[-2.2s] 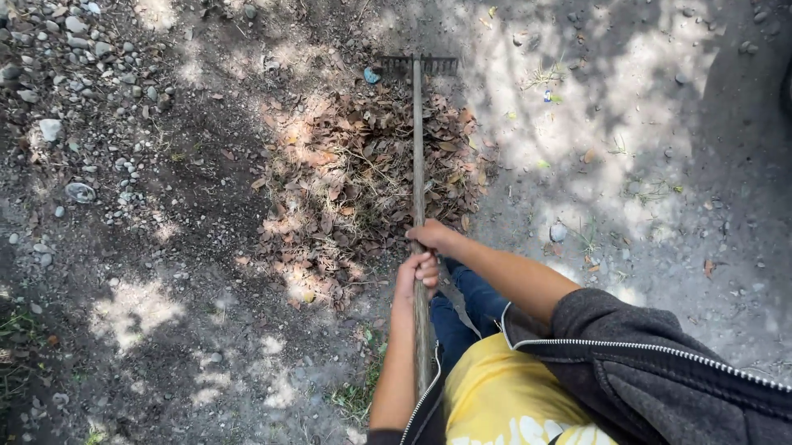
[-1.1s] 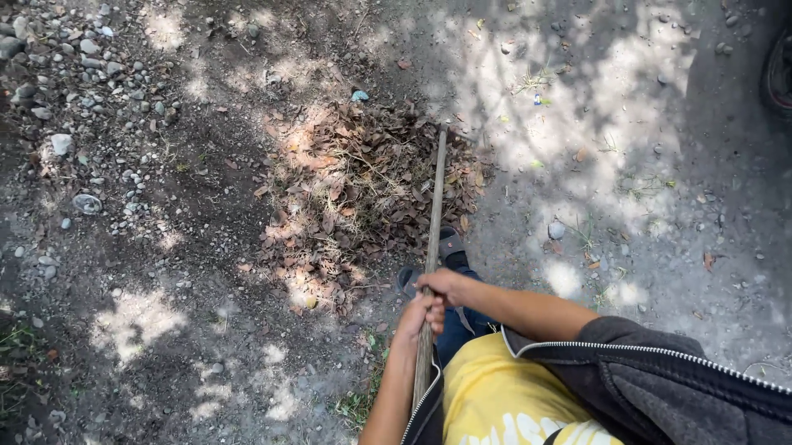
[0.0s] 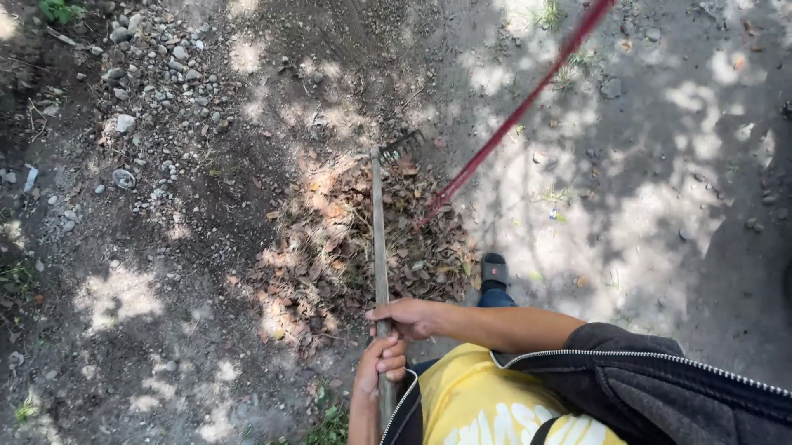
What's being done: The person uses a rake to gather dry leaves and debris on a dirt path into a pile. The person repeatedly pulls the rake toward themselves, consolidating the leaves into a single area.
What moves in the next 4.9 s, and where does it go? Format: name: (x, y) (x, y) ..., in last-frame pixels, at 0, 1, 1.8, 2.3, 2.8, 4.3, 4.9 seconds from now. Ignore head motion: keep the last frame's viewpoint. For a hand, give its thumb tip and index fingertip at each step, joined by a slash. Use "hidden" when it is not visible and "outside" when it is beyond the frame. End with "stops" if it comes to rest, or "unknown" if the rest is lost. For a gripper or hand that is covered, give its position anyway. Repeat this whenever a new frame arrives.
wooden-handled metal rake: (380, 260) (388, 115) (329, 64) (333, 89) (330, 91) (333, 111) (332, 114)
left hand: (397, 336)/(388, 344) (355, 90)/(375, 87) (359, 69)/(352, 60) (370, 89)/(357, 83) (371, 84)/(360, 83) (370, 104)/(358, 103) (366, 106)/(356, 106)
right hand: (365, 318)/(373, 326) (439, 184)/(453, 192) (290, 69)/(294, 76) (209, 108)/(222, 122) (257, 110)/(248, 112) (270, 84)/(269, 94) (243, 53)/(247, 62)

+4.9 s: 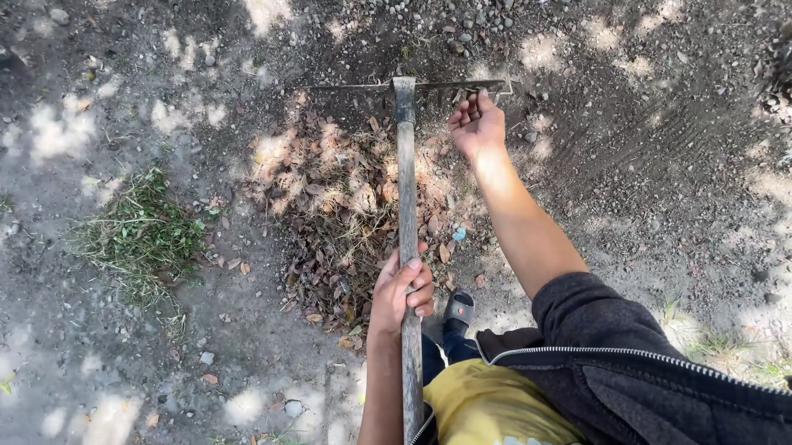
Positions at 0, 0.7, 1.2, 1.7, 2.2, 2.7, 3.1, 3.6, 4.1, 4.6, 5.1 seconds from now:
wooden-handled metal rake: (407, 222) (395, 223) (414, 187) (559, 179) (660, 249) outside outside outside outside outside outside
left hand: (417, 262)/(425, 245) (408, 265)/(416, 247) (423, 183)/(431, 171) (514, 220)/(521, 225) (629, 282)/(622, 274) (767, 208)/(760, 203) outside outside outside outside outside
right hand: (485, 90)/(474, 98) (449, 153)/(457, 152) (393, 376)/(367, 380) (522, 189)/(524, 188) (606, 237)/(616, 245) (760, 170)/(769, 187) (777, 126)/outside outside outside outside outside

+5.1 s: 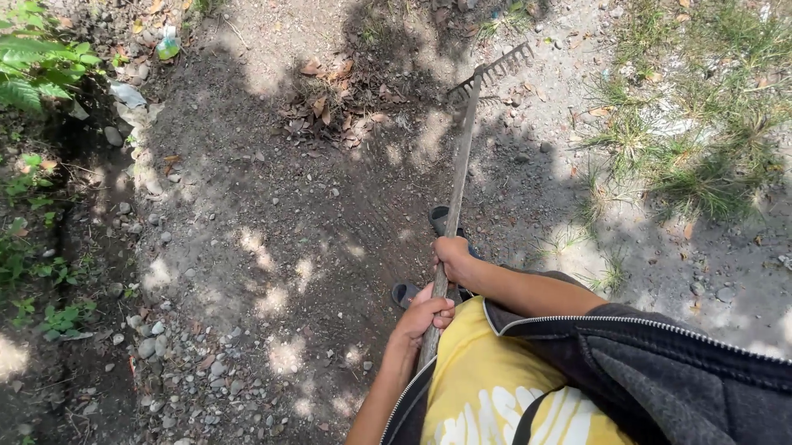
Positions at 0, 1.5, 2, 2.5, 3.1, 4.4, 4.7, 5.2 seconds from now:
wooden-handled metal rake: (455, 204) (390, 233) (404, 221) (405, 238) (400, 277) (408, 290) (396, 274) (372, 276)
small pile of dry leaves: (334, 101) (322, 137) (331, 145) (331, 145) (324, 174) (333, 186) (329, 183) (328, 175)
left hand: (452, 304)/(450, 287) (414, 335)/(407, 328) (417, 280)/(415, 275) (418, 310)/(414, 303) (414, 358)/(412, 349) (421, 376)/(422, 366) (409, 339)/(410, 327) (402, 338)/(400, 333)
right hand: (434, 247)/(437, 249) (388, 297)/(389, 296) (392, 242)/(393, 249) (394, 268)/(395, 276) (392, 308)/(393, 316) (402, 349)/(407, 350) (387, 312)/(395, 313) (373, 325)/(384, 329)

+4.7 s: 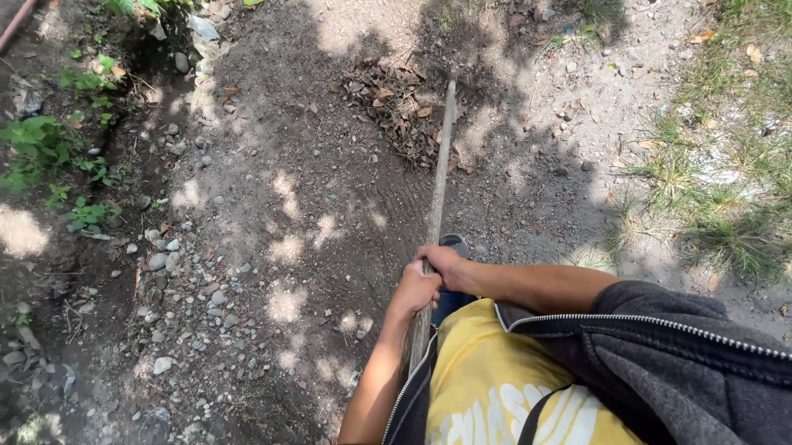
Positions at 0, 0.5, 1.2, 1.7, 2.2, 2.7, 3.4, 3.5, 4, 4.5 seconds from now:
wooden-handled metal rake: (434, 222) (407, 223) (404, 217) (401, 207) (402, 253) (375, 217) (382, 259) (385, 261) (414, 231) (427, 227)
small pile of dry leaves: (398, 114) (397, 110) (385, 107) (395, 126) (394, 158) (391, 156) (400, 159) stops
left hand: (435, 281)/(437, 274) (424, 286)/(422, 282) (436, 317)/(434, 309) (414, 250)/(412, 245) (410, 353)/(406, 345) (389, 278)/(392, 277) (399, 319)/(396, 321) (403, 327)/(400, 329) (421, 282)/(420, 286) (427, 273)/(430, 274)
right hand: (415, 258)/(420, 264) (395, 272)/(404, 280) (402, 299)/(412, 301) (390, 229)/(394, 235) (389, 319)/(392, 320) (366, 242)/(371, 243) (375, 313)/(382, 320) (379, 316)/(385, 320) (402, 262)/(405, 263) (409, 255)/(426, 240)

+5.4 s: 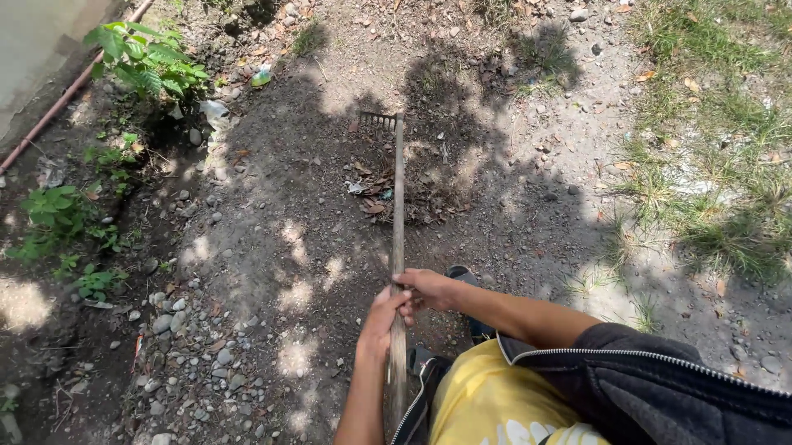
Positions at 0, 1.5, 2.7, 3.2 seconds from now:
wooden-handled metal rake: (398, 253) (397, 290) (360, 28) outside
small pile of dry leaves: (402, 195) (408, 215) (394, 233) (394, 233)
left hand: (411, 292)/(408, 289) (415, 411)/(411, 403) (329, 132)/(329, 130) outside
right hand: (394, 277)/(394, 286) (390, 333)/(389, 333) (343, 54)/(350, 57) outside

